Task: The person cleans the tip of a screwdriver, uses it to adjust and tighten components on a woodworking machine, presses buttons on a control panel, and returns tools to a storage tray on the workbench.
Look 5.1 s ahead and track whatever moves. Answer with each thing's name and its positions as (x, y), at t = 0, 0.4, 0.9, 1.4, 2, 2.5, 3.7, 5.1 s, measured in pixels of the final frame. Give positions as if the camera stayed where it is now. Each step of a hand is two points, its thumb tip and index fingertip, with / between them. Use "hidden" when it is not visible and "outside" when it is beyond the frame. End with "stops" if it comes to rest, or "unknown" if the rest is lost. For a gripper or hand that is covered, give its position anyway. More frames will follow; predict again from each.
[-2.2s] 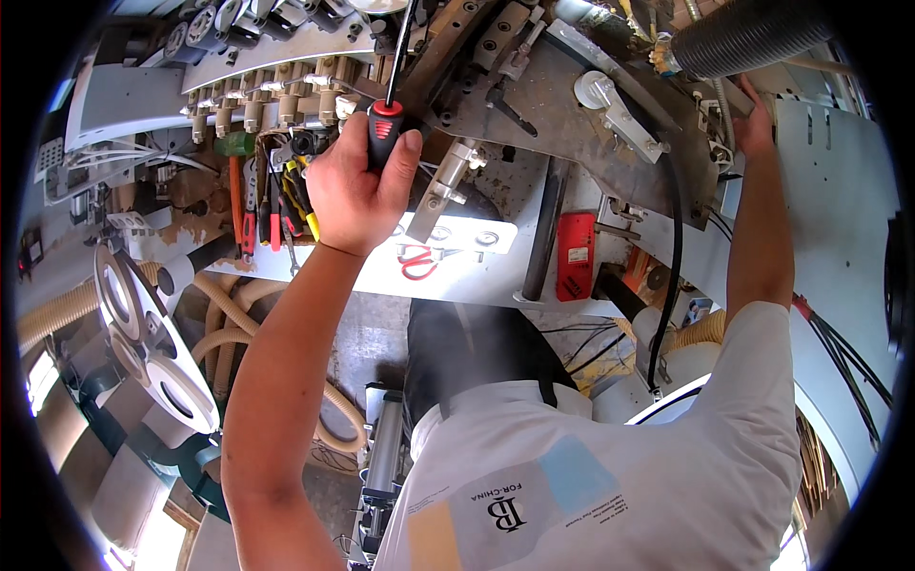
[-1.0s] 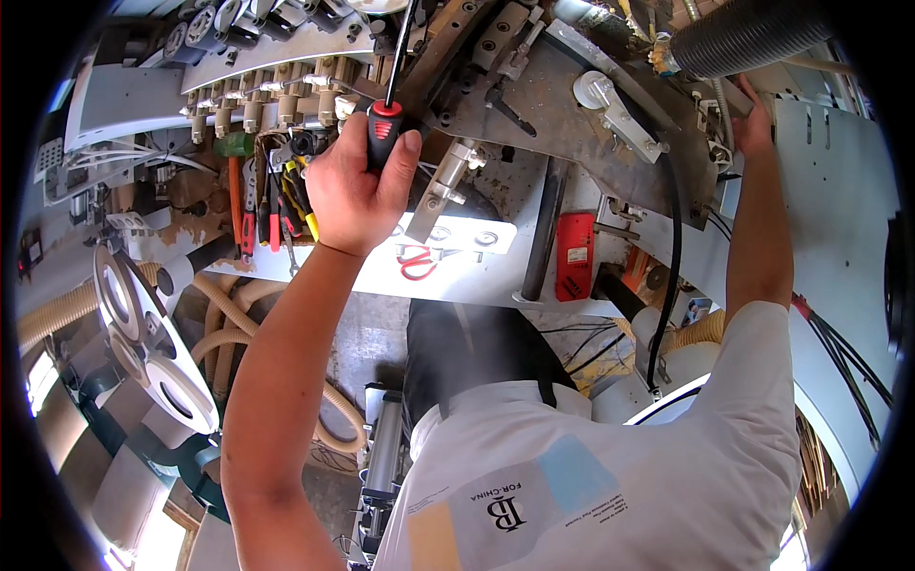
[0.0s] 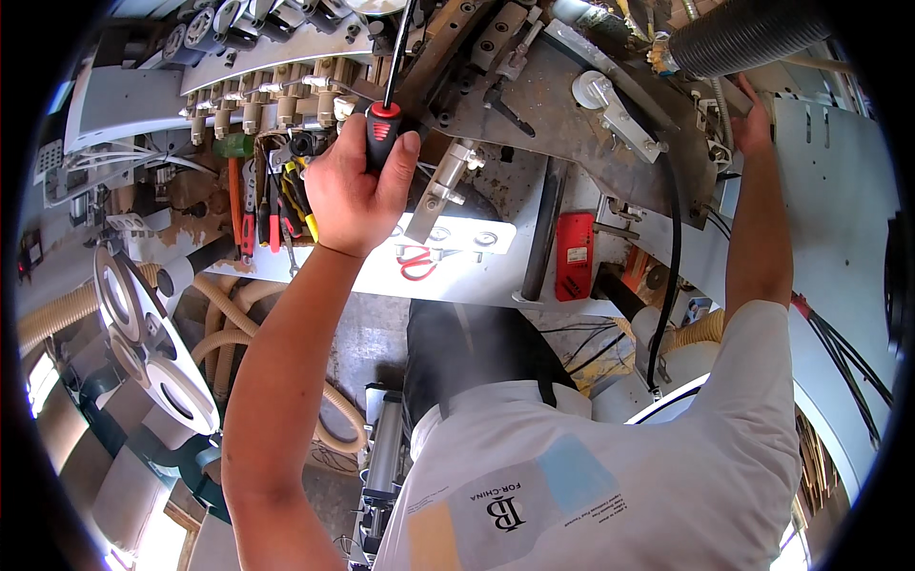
right hand: (743, 80)/(735, 78) (731, 88)/(733, 74) (735, 82)/(730, 75) (742, 77)/(733, 76) (726, 86)/(728, 72) (740, 75)/(731, 76) (725, 91)/(729, 75) (780, 167)/(772, 154)

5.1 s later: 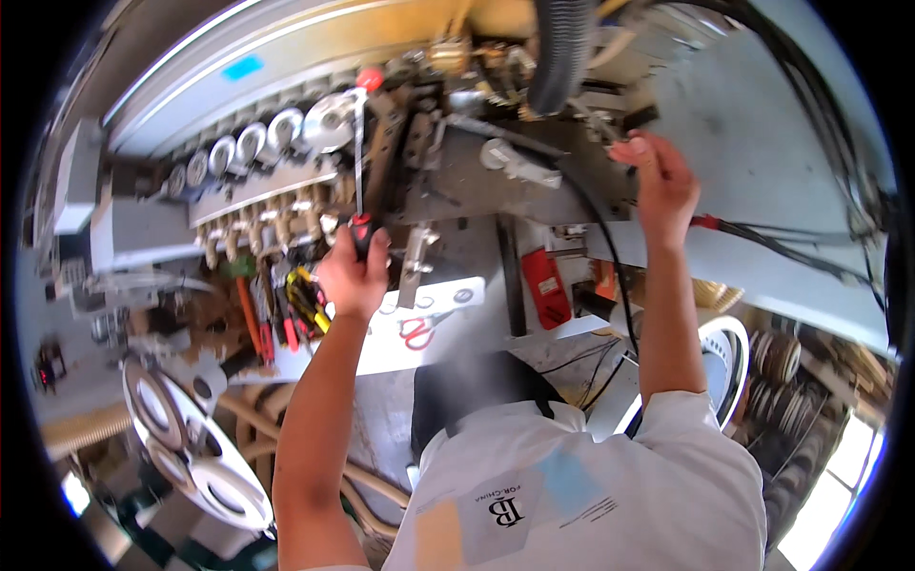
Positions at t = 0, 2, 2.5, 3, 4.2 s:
red and black screwdriver: (360, 200) (346, 230) (339, 366) (318, 325) (300, 299)
left hand: (382, 232)/(363, 241) (369, 269)/(369, 274) (357, 390)/(355, 391) (334, 345)/(332, 350) (338, 330)/(326, 331)

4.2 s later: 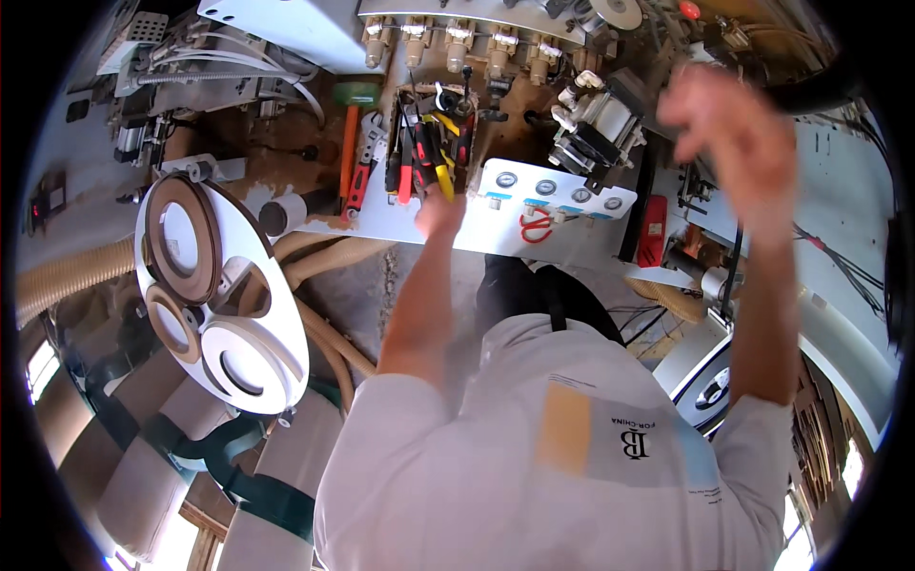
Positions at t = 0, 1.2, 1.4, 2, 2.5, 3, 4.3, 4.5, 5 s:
red and black screwdriver: (426, 147) (397, 113) (397, 113) (397, 113) (397, 113) (397, 113) (397, 113) (397, 113) hidden
left hand: (460, 193)/(439, 191) (458, 174)/(451, 176) (456, 167)/(448, 156) (463, 170)/(456, 172) (461, 176)/(458, 185) (463, 213)/(468, 217) (505, 232)/(495, 236) (523, 249)/(508, 250) (600, 371)/(597, 367)
right hand: (714, 114)/(704, 95) (632, 347)/(631, 353) (630, 347)/(631, 351) (627, 356)/(626, 357) (625, 345)/(624, 346) (627, 340)/(626, 341) (610, 355)/(607, 358) (601, 373)/(600, 370) (579, 407)/(575, 406)

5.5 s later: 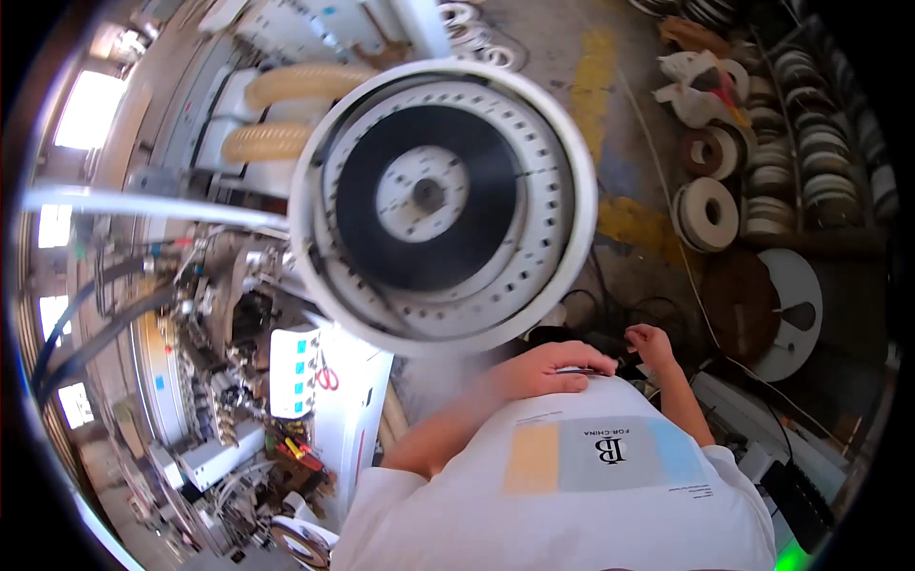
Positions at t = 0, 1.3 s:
right hand: (630, 334)/(629, 336) (729, 146)/(727, 152)

